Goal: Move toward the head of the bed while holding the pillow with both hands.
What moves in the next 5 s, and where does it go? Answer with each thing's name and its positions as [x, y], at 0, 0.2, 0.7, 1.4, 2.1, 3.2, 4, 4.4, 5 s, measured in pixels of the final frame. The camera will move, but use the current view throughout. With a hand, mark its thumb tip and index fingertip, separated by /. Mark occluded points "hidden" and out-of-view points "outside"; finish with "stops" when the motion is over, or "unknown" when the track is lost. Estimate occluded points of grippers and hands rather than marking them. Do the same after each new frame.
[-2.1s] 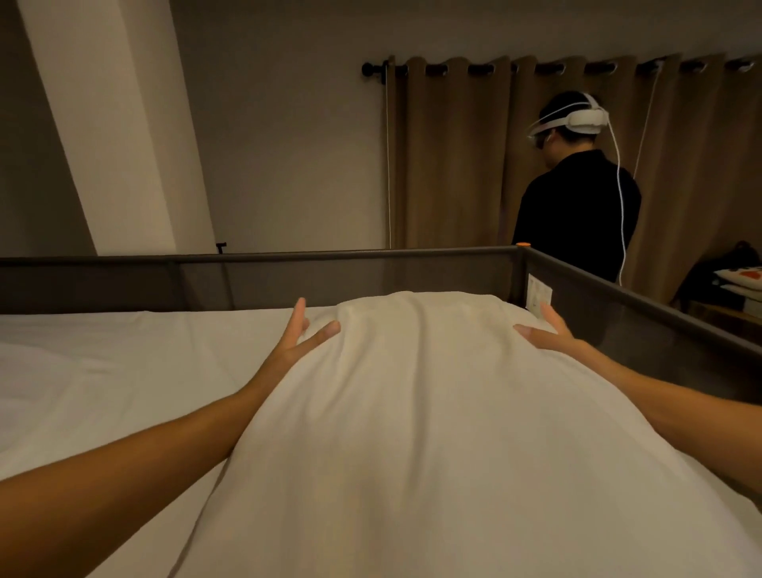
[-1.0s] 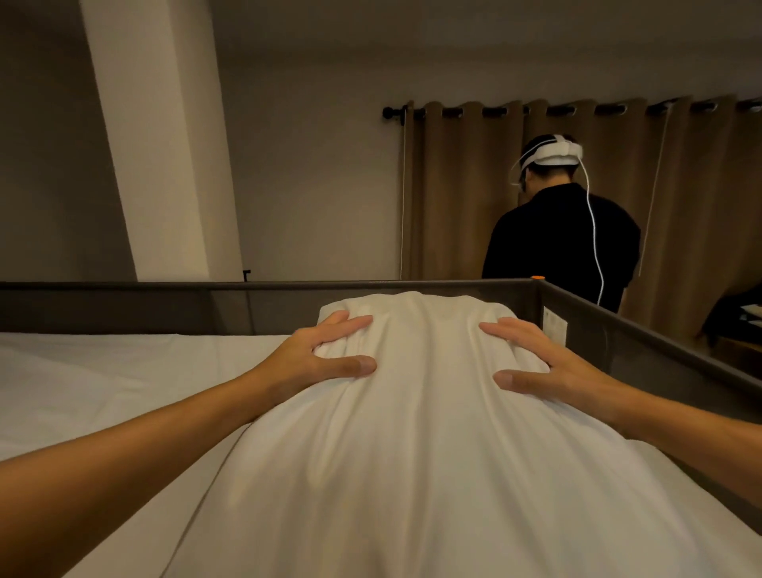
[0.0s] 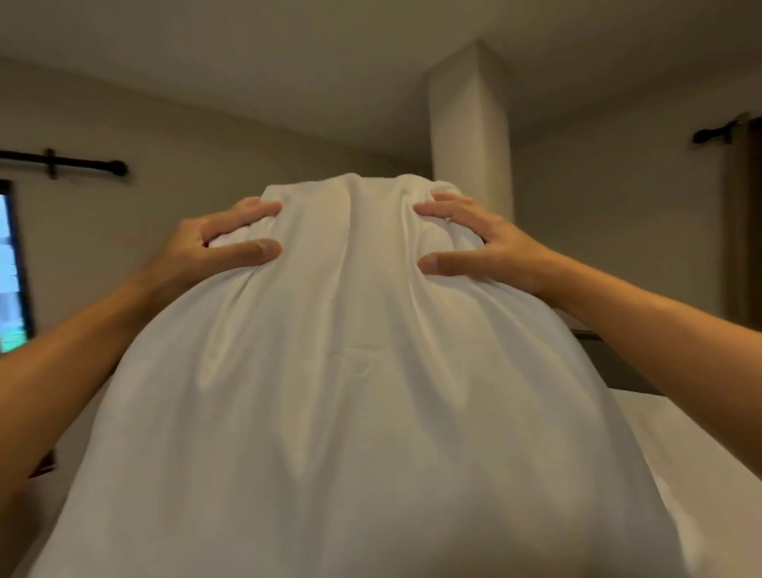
white pillow: [355, 346] [176, 396] outside outside outside [14, 442] [64, 385] [80, 384] [105, 369]
left hand: [274, 252]/[281, 201] [87, 307]/[101, 247] outside outside outside outside [20, 379]/[30, 351] [37, 375]/[52, 351] [69, 359]/[81, 338]
right hand: [425, 259]/[412, 204] [253, 304]/[254, 245] outside outside outside [44, 425]/[58, 378] [68, 377]/[87, 343] [78, 375]/[97, 343] [103, 360]/[120, 330]

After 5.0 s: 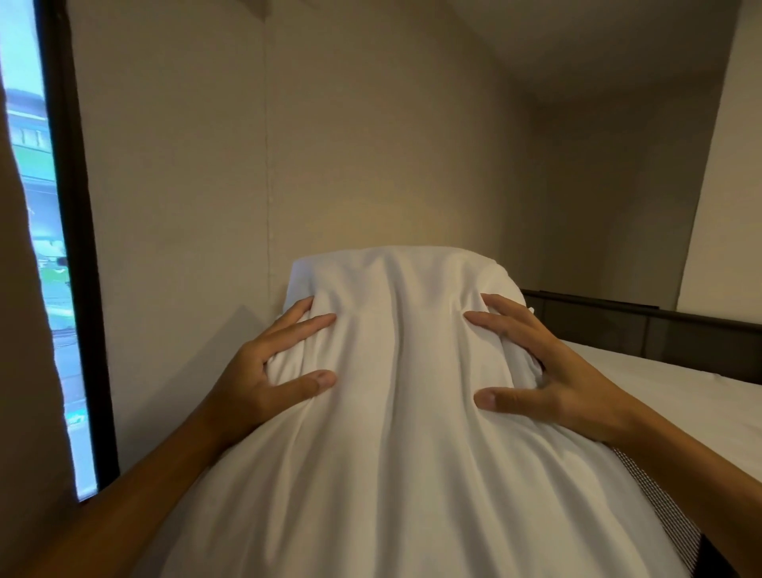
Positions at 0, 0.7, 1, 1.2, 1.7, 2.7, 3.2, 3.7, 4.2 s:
white pillow: [407, 405] [392, 329] [403, 307] [407, 300] [412, 281] [429, 300] [432, 319] [437, 323] [444, 337]
left hand: [331, 378]/[334, 317] [340, 291]/[351, 261] [353, 263]/[364, 235] [362, 250]/[374, 222] [379, 235]/[389, 215] [412, 250]/[420, 242] [415, 266]/[424, 260] [419, 272]/[429, 267] [430, 293]/[440, 286]
right hand: [482, 401]/[467, 312] [424, 303]/[431, 259] [443, 271]/[446, 231] [452, 258]/[457, 221] [450, 236]/[455, 213] [451, 254]/[461, 246] [464, 274]/[470, 267] [462, 280]/[471, 274] [466, 301]/[480, 292]

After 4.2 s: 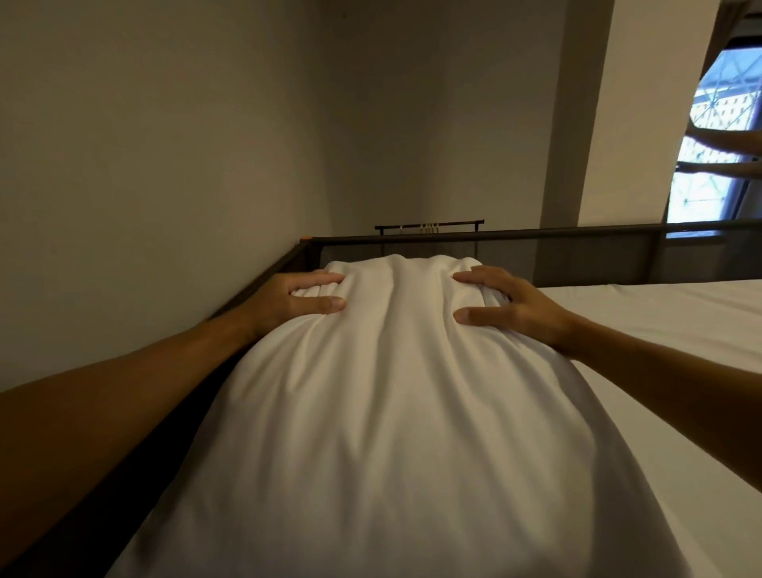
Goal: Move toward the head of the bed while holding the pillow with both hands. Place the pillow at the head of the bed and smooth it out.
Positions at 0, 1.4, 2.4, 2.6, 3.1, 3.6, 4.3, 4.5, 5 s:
left hand: [341, 306]/[346, 278] [339, 346]/[340, 321] [378, 302]/[380, 293] [366, 306]/[367, 298] [345, 303]/[346, 297] [353, 333]/[357, 315] [390, 365]/[390, 331] [350, 367]/[350, 337] [385, 400]/[381, 351]
right hand: [459, 312]/[453, 274] [463, 353]/[459, 319] [411, 303]/[418, 293] [424, 313]/[432, 304] [460, 307]/[467, 296] [440, 340]/[444, 322] [437, 384]/[432, 338] [474, 379]/[475, 347] [455, 417]/[455, 346]

